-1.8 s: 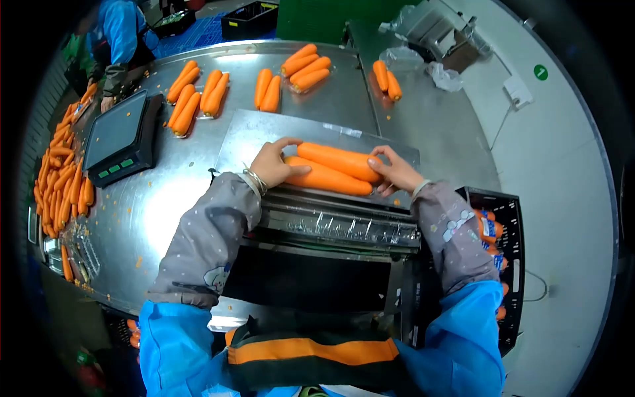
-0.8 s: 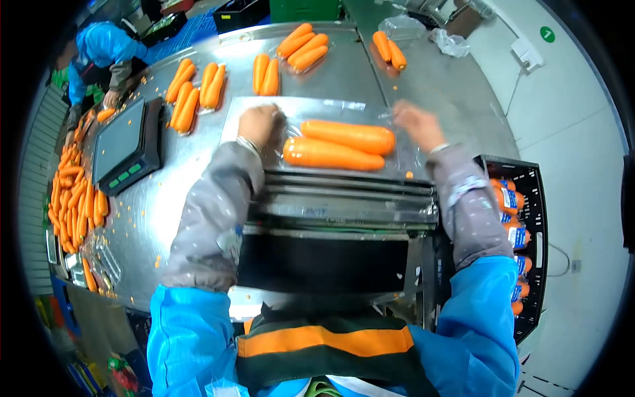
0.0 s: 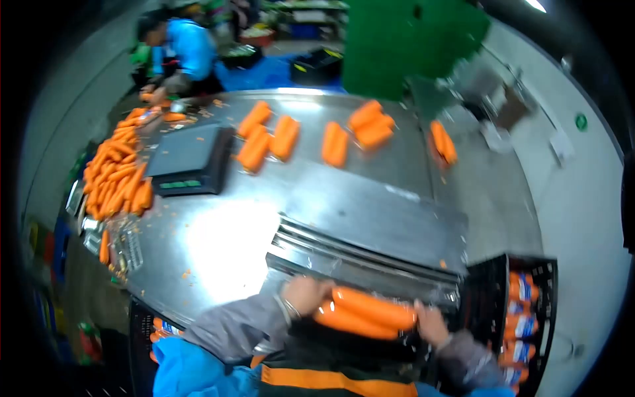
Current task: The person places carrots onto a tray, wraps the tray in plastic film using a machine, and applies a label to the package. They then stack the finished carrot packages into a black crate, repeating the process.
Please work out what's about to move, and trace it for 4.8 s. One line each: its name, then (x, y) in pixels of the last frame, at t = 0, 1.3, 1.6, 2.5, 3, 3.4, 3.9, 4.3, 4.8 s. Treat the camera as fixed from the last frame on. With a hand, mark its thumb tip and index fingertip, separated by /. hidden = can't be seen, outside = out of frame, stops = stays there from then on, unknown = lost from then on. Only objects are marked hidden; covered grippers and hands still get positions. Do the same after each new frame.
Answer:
clear tray of two carrots: (364, 313) (342, 341) (315, 393) (182, 339) (169, 345) (167, 342) (172, 340) (174, 343) (169, 340)
clear plastic wrapping film: (362, 288) (352, 272) (352, 272) hidden hidden hidden hidden hidden hidden
left hand: (331, 287)/(322, 289) (308, 316)/(302, 314) (284, 385)/(315, 378) (164, 343)/(171, 331) (155, 341)/(162, 333) (153, 338)/(162, 332) (155, 335)/(166, 332) (158, 339)/(166, 334) (159, 346)/(162, 339)
right hand: (417, 301)/(412, 311) (392, 324)/(384, 333) (342, 381)/(333, 367) (213, 369)/(202, 331) (213, 362)/(205, 350) (213, 359)/(205, 349) (214, 360)/(206, 350) (214, 362)/(207, 354) (225, 356)/(223, 352)

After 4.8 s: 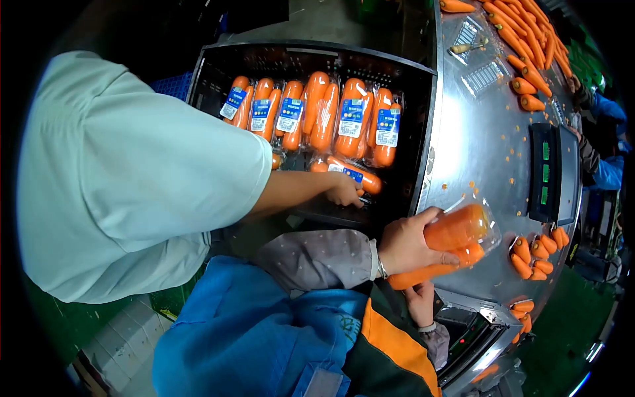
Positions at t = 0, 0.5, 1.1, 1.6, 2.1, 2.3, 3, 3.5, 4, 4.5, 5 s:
clear tray of two carrots: (446, 243) (356, 148) (289, 109) stops
clear tray of two carrots: (521, 258) (521, 258) (521, 258) (521, 258) (518, 254) (510, 254) (484, 219) (506, 333) (465, 382) (465, 391) (465, 391)
clear plastic wrapping film: (456, 371) (456, 371) (456, 371) (456, 371) (456, 371) (456, 371) (456, 371) (456, 371) (456, 371) (451, 385) (466, 396)
left hand: (456, 263)/(443, 221) (364, 140)/(356, 126) (296, 97)/(275, 83) (358, 178)/(360, 170) (369, 159)/(372, 152) (370, 160)/(373, 154) (383, 183)/(386, 179) (449, 229)/(451, 228) (474, 386)/(487, 385) (495, 359)/(490, 368) (516, 363)/(510, 365)
right hand: (402, 281)/(403, 273) (409, 280)/(409, 270) (400, 270)/(400, 262) (404, 274)/(405, 264) (527, 271)/(540, 261) (519, 265)/(530, 252) (490, 246)/(505, 225) (490, 360)/(516, 350) (451, 389)/(467, 388) outside outside

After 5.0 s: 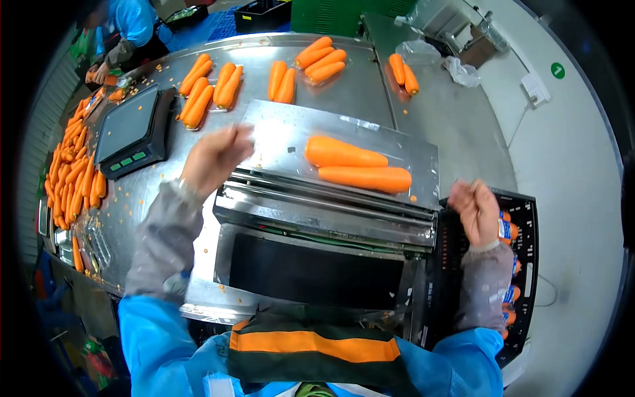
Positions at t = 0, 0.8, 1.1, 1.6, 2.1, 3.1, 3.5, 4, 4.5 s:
clear tray of two carrots: (357, 166) (361, 185) (336, 259) (334, 267) (322, 284) (220, 319) (163, 379) (173, 379) (165, 377)
clear plastic wrapping film: (347, 179) (357, 195) (326, 230) (333, 214) stops
left hand: (235, 129)/(253, 129) (314, 152)/(309, 171) (290, 233)/(283, 241) (269, 243)/(268, 248) (248, 256)/(243, 263) (183, 351)/(198, 336) (160, 378)/(162, 380) (167, 376)/(166, 381) (149, 293)/(142, 290)
right hand: (478, 184)/(467, 186) (407, 175)/(412, 200) (381, 251)/(386, 260) (393, 270)/(388, 275) (392, 275)/(392, 279) (217, 338)/(206, 312) (172, 362)/(163, 356) (157, 302)/(156, 298) (187, 116)/(206, 103)

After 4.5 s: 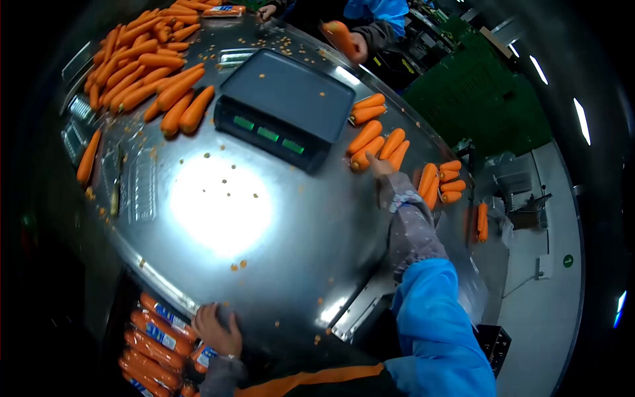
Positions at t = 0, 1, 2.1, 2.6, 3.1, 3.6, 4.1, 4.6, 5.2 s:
clear tray of two carrots: (366, 145) (245, 287) (465, 291) (468, 293) (468, 293) (466, 293) (438, 343) (421, 353) (420, 384)
clear plastic wrapping film: (435, 315) (435, 315) (435, 315) (454, 321) (453, 321) (456, 294) (443, 325) (446, 320) (446, 320)
left hand: (226, 317)/(213, 308) (211, 331)/(196, 321) (463, 292)/(468, 271) (460, 294)/(466, 293) (447, 292)/(443, 292) (464, 265)/(459, 263) (437, 317)/(419, 319) (409, 324)/(398, 330) (431, 376)/(431, 367)
right hand: (365, 156)/(381, 157) (264, 320)/(259, 275) (469, 315)/(479, 287) (482, 339)/(486, 334) (486, 339)/(481, 339) (482, 294)/(477, 296) (463, 339)/(452, 348) (446, 355)/(441, 360) (446, 364)/(438, 375)

